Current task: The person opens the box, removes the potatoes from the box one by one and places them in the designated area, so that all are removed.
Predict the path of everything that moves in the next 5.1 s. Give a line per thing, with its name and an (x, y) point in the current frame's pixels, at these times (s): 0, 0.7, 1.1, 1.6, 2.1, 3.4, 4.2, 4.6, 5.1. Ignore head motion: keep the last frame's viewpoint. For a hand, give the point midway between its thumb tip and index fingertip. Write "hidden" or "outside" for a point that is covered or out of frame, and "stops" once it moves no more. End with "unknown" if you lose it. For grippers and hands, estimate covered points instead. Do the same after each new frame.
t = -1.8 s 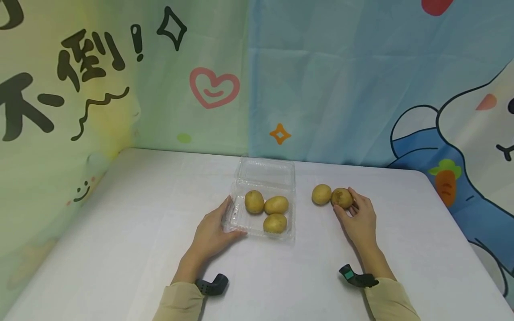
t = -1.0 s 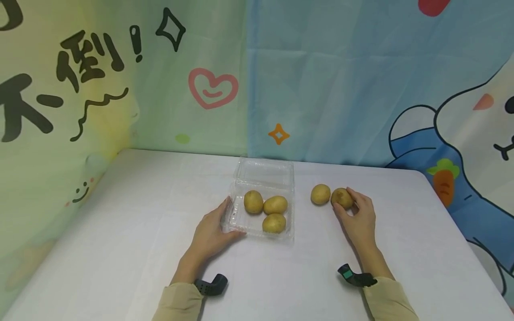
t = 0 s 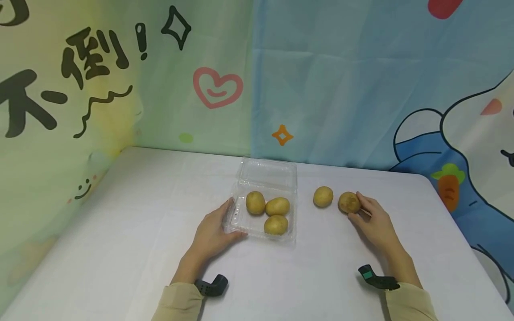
right hand: (356, 201) (353, 201) (352, 200) (353, 199) (354, 198) (294, 180) (264, 191) (261, 198) (260, 200)

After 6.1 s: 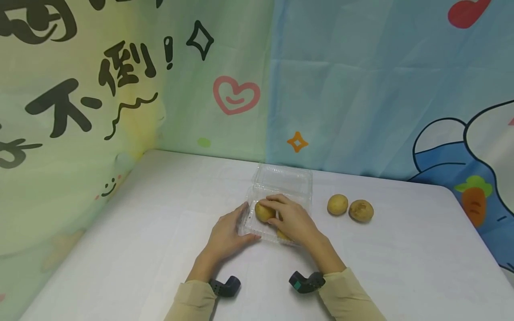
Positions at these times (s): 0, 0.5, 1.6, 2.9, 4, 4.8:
oval yellow potato: (265, 211) (263, 210) (265, 210) (270, 202) (286, 198) (312, 195)
right hand: (270, 210) (267, 210) (270, 208) (276, 201) (292, 199) (316, 195)

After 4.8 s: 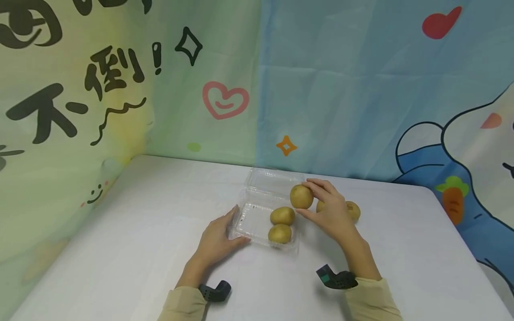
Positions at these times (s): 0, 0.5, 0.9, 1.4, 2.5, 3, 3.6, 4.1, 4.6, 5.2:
oval yellow potato: (301, 197) (318, 194) (324, 194) (335, 193) (367, 197) (373, 204) (373, 213) stops
right hand: (305, 197) (320, 191) (325, 193) (334, 193) (367, 195) (373, 202) (373, 210) stops

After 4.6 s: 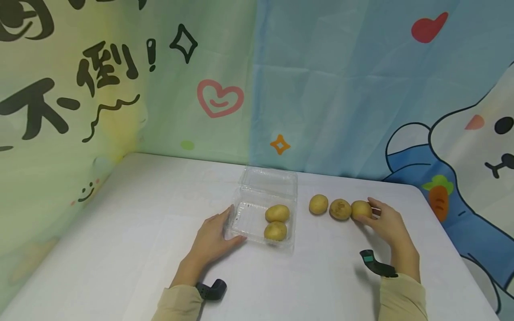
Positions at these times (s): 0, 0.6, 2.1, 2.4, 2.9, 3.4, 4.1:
right hand: (364, 206) (364, 205) (321, 193) (308, 195) (293, 202) (281, 225) (285, 232)

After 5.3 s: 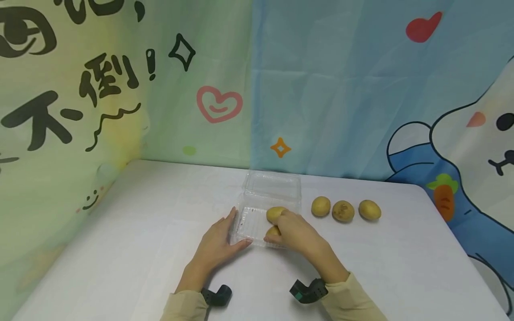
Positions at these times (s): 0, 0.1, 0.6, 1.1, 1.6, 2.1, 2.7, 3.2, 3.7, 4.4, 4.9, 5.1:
oval yellow potato: (275, 235) (275, 234) (275, 231) (280, 225) (286, 215) (309, 211) (335, 227) (336, 234) stops
right hand: (277, 235) (277, 235) (274, 228) (281, 215) (289, 209) (310, 207) (337, 221) (338, 227) (343, 228) stops

